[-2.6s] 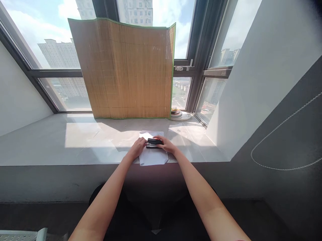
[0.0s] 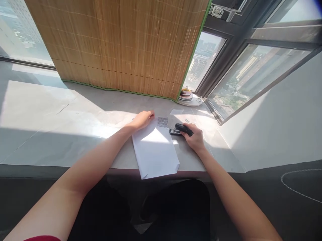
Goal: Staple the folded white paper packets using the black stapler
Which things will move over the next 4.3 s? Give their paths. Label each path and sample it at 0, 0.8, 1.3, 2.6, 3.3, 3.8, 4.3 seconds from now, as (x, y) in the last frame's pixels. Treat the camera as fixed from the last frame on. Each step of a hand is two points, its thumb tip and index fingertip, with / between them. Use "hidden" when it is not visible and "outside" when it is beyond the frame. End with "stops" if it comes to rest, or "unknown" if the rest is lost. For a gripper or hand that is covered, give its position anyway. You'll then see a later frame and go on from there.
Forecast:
black stapler with orange button: (182, 130) (180, 130) (179, 129) (177, 130) (184, 125) (177, 126) (155, 132)
left hand: (151, 117)/(153, 119) (163, 132)/(165, 129) (167, 146)/(175, 137) (167, 146)/(175, 136) (167, 142)/(172, 131) (149, 102)/(147, 111) (128, 92)/(126, 105)
right hand: (182, 132)/(181, 126) (180, 131)/(177, 123) (181, 131)/(175, 122) (180, 133)/(170, 126) (185, 127)/(184, 118) (176, 128)/(177, 122) (169, 119)/(170, 123)

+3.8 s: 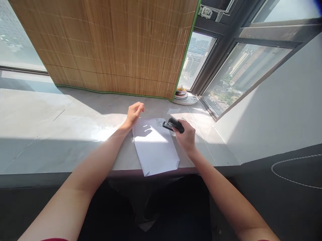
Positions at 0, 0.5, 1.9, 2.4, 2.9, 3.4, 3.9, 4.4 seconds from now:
black stapler with orange button: (174, 125) (154, 132) (176, 135) (185, 134) (185, 134) (150, 130) (130, 129) (130, 130)
folded white paper packet: (155, 146) (155, 146) (178, 148) (187, 147) (187, 147) (151, 143) (132, 143) (131, 144)
left hand: (146, 104)/(144, 112) (124, 95)/(124, 107) (127, 98)/(125, 108) (126, 99)/(124, 108) (127, 97)/(122, 107) (85, 90)/(90, 105) (86, 90)/(90, 105) (89, 91)/(92, 105)
right hand: (173, 127)/(174, 122) (166, 119)/(167, 122) (176, 140)/(177, 135) (200, 129)/(202, 136) (188, 121)/(184, 118) (148, 117)/(146, 111) (128, 115)/(123, 107) (169, 114)/(169, 120)

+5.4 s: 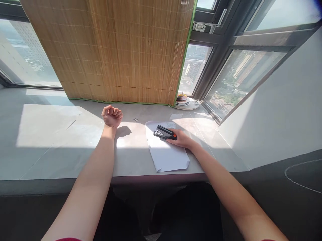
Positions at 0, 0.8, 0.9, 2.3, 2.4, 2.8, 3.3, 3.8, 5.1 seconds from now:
black stapler with orange button: (165, 133) (166, 134) (166, 133) (169, 128) (173, 125) (168, 127) (171, 126) (164, 136) (164, 135)
small strip of staples: hidden hidden hidden hidden hidden hidden hidden (156, 119) (188, 119)
left hand: (111, 103)/(109, 114) (154, 139)/(154, 135) (154, 140)/(154, 135) (154, 122)/(154, 125) (150, 112)/(155, 119) (152, 113)/(160, 121) (147, 119)/(148, 113) (160, 121)/(157, 116) (134, 121)/(137, 120)
right hand: (167, 140)/(165, 130) (169, 136)/(168, 132) (168, 136)/(167, 131) (168, 131)/(169, 127) (171, 128)/(171, 124) (169, 132)/(164, 130) (170, 130)/(170, 124) (167, 131)/(164, 124) (189, 122)/(188, 119)

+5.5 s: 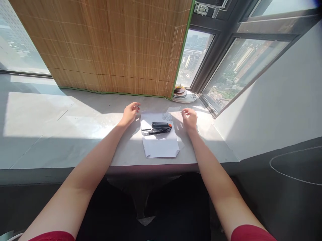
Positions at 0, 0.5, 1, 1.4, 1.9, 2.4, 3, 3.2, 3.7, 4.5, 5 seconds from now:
black stapler with orange button: (160, 128) (162, 125) (166, 120) (166, 121) (165, 122) (165, 122) (165, 122) (164, 122) (166, 123) (182, 113) (177, 118)
small strip of staples: (138, 109) (142, 110) (151, 114) (151, 115) (152, 119) (152, 119) hidden hidden hidden hidden hidden
left hand: (138, 108)/(141, 106) (144, 107)/(143, 107) (151, 112)/(150, 112) (153, 114)/(152, 115) (155, 121)/(156, 120) (155, 121)/(156, 120) (154, 121)/(155, 120) (156, 122)/(157, 122) (156, 121)/(157, 119) (148, 117)/(150, 115) (142, 112)/(143, 114)
right hand: (182, 113)/(181, 112) (161, 128)/(161, 122) (166, 123)/(166, 117) (165, 123)/(166, 118) (165, 124)/(166, 118) (165, 124)/(165, 118) (166, 124)/(166, 118) (166, 124)/(165, 118) (166, 124)/(166, 118) (181, 114)/(183, 111) (177, 120)/(176, 115)

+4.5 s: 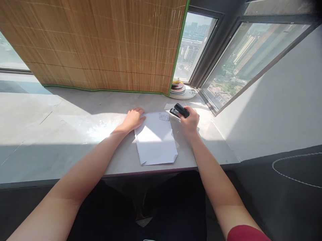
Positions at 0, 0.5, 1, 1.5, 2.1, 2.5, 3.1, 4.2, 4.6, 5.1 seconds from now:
black stapler with orange button: (180, 111) (174, 117) (172, 118) (169, 118) (169, 119) (167, 118) (175, 114) (151, 127) (150, 126) (182, 126)
folded white paper packet: (155, 139) (153, 138) (154, 140) (155, 141) (155, 141) (155, 140) (153, 141) (152, 140) (152, 141) (183, 138)
left hand: (143, 117)/(146, 114) (136, 112)/(138, 114) (159, 132)/(163, 124) (161, 136)/(164, 126) (161, 135)/(166, 126) (160, 135)/(166, 126) (159, 130)/(161, 122) (121, 102)/(126, 110) stops
right hand: (179, 113)/(181, 110) (175, 119)/(173, 114) (169, 117)/(165, 112) (168, 117)/(162, 113) (168, 118)/(161, 114) (167, 120)/(161, 116) (175, 116)/(177, 112) (176, 119)/(177, 128) (152, 134)/(150, 127) (194, 124)/(193, 128)

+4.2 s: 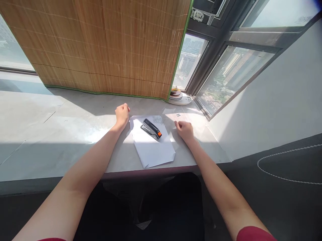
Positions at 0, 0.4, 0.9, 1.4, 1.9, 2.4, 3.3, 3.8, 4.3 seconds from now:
black stapler with orange button: (151, 129) (151, 128) (180, 129) stops
folded white paper packet: (152, 141) (153, 142) (181, 139) stops
left hand: (125, 105)/(129, 112) (125, 105)/(128, 112) (126, 105)/(129, 113) (128, 106)/(126, 114) (130, 108)/(130, 116) (109, 127)/(103, 120) stops
right hand: (175, 122)/(176, 130) (154, 135)/(151, 129) (191, 127)/(190, 131) (193, 129)/(192, 133) (192, 129)/(193, 132) (192, 129)/(191, 132) (191, 129)/(191, 134) (191, 129)/(191, 133) (184, 121)/(182, 121)

